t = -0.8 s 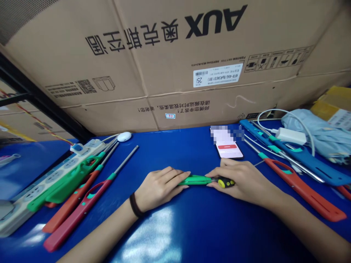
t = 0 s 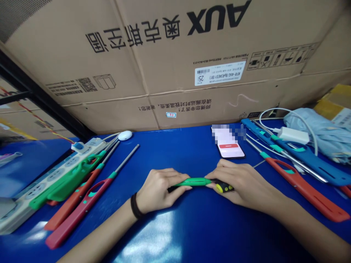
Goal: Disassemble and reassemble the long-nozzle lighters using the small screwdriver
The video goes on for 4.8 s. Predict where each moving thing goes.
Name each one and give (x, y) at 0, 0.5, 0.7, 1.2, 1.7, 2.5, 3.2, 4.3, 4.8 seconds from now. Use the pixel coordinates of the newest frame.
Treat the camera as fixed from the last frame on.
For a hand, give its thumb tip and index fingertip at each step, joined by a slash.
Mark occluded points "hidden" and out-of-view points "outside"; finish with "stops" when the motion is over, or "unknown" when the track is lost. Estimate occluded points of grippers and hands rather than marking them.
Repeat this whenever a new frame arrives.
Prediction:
green long-nozzle lighter: (199, 182) (198, 180) (196, 180) (194, 180) (193, 181) (196, 187) (200, 176) (195, 181) (185, 169)
black and yellow screwdriver: (225, 187) (226, 184) (225, 187) (215, 191) (211, 192) (215, 194) (227, 178) (234, 182) (259, 175)
left hand: (190, 188)/(196, 180) (189, 186)/(192, 173) (189, 185)/(192, 173) (190, 185)/(192, 173) (190, 187)/(193, 178) (195, 194)/(194, 185) (177, 177)/(178, 173) (186, 189)/(191, 179) (178, 172)/(178, 180)
right hand: (214, 183)/(205, 182) (211, 183)/(203, 174) (209, 186)/(199, 178) (207, 186)/(194, 180) (206, 187)/(196, 182) (204, 189)/(200, 189) (215, 180)/(216, 179) (216, 180)/(214, 172) (234, 157)/(234, 153)

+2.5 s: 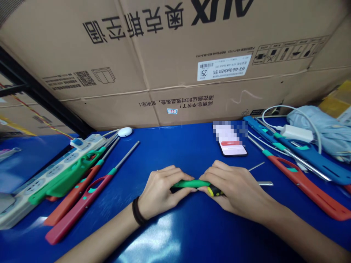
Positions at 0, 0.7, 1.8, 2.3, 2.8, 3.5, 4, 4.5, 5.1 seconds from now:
green long-nozzle lighter: (197, 184) (201, 173) (196, 178) (186, 166) (193, 176) (193, 185) (190, 192) (192, 196) (196, 199)
black and yellow screwdriver: (217, 191) (229, 176) (237, 180) (264, 173) (240, 171) (227, 192) (224, 200) (228, 201) (226, 203)
left hand: (196, 191)/(195, 183) (178, 174)/(179, 170) (188, 186)/(192, 177) (179, 169)/(179, 178) (183, 185)/(180, 176) (185, 190)/(182, 193) (188, 196)/(177, 208) (189, 199)/(178, 207) (187, 205)/(187, 198)
right hand: (205, 186)/(201, 186) (216, 177)/(218, 176) (218, 177)/(216, 169) (238, 154)/(238, 150) (224, 173)/(218, 168) (231, 183)/(206, 180) (220, 192)/(204, 189) (210, 198)/(214, 205) (210, 203)/(215, 209)

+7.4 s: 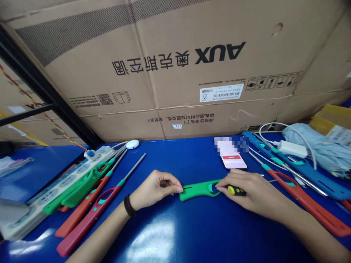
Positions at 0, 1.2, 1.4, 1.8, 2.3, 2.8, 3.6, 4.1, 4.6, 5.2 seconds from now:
green long-nozzle lighter: (207, 188) (208, 188) (207, 189) (198, 190) (197, 191) (196, 192) (201, 191) stops
black and yellow screwdriver: (237, 191) (238, 179) (226, 172) (185, 160) (187, 161) (189, 160) (195, 153) stops
left hand: (183, 189)/(181, 191) (186, 196)/(186, 185) (189, 210)/(191, 186) (190, 205)/(190, 186) (190, 206)/(190, 186) (191, 207)/(190, 185) (186, 189)/(186, 188) (184, 185)/(186, 185) stops
right hand: (223, 188)/(218, 190) (230, 187)/(226, 177) (218, 180)/(215, 167) (185, 155)/(178, 144) (188, 156)/(183, 146) (188, 156)/(183, 146) (195, 147)/(191, 138) stops

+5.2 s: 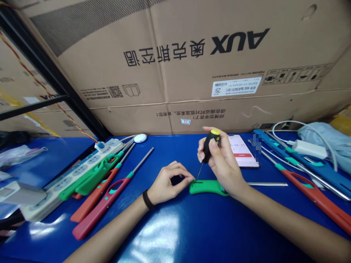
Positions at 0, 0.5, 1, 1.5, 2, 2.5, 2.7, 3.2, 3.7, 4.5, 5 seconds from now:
black and yellow screwdriver: (209, 147) (209, 147) (209, 147) (208, 148) (208, 148) (210, 147) (210, 147) (211, 146) (210, 146) (205, 153) (203, 155)
left hand: (192, 180)/(195, 180) (194, 181)/(196, 182) (194, 181)/(196, 181) (192, 181)/(195, 182) (193, 181)/(196, 182) (195, 188)/(197, 182) (196, 187)/(196, 184) (193, 180)/(197, 178) (191, 183)/(197, 185) (195, 199)/(195, 182) (196, 200)/(196, 184)
right hand: (211, 140)/(205, 131) (211, 141)/(206, 132) (210, 141)/(206, 132) (211, 141)/(206, 131) (210, 142)/(205, 132) (211, 141)/(207, 132) (213, 139)/(209, 131) (213, 139)/(209, 131) (212, 139)/(208, 131) (207, 147)/(202, 138) (205, 150)/(199, 141)

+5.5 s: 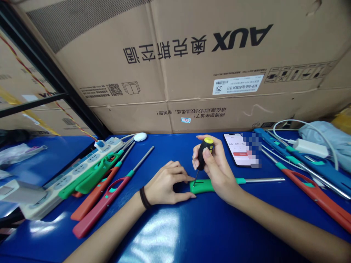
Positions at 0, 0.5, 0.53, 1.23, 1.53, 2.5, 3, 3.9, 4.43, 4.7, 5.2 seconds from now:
black and yellow screwdriver: (204, 154) (201, 160) (202, 161) (191, 173) (197, 168) (199, 174) (203, 165) (197, 168) (197, 168) (199, 166) (195, 161)
right hand: (205, 149)/(200, 140) (195, 163)/(198, 152) (197, 162)/(198, 151) (185, 182)/(188, 172) (191, 163)/(188, 164) (202, 184)/(191, 183) (193, 168)/(197, 168) (192, 172)/(183, 160) (193, 175)/(186, 164) (198, 175)/(181, 160) (195, 171)/(184, 165)

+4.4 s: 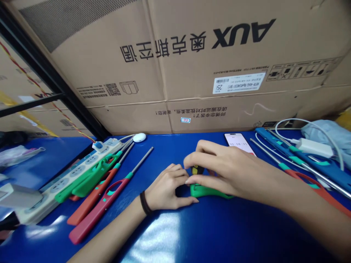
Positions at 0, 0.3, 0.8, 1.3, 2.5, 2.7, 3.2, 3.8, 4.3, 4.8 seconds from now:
green long-nozzle lighter: (210, 191) (213, 186) (210, 185) hidden (219, 195) (217, 195) (209, 194) (216, 194) (204, 194) hidden
black and yellow screwdriver: (197, 170) (199, 169) (196, 163) (197, 167) (205, 169) (206, 166) (196, 166) (205, 164) (199, 178) (206, 185)
right hand: (193, 178)/(186, 167) (199, 178)/(180, 162) (195, 174)/(184, 168) (194, 180)/(189, 168) (185, 173)/(205, 168) (182, 165)/(202, 161) (197, 180)/(177, 158) (185, 161)/(198, 162) (206, 188)/(178, 172) (184, 176)/(201, 180)

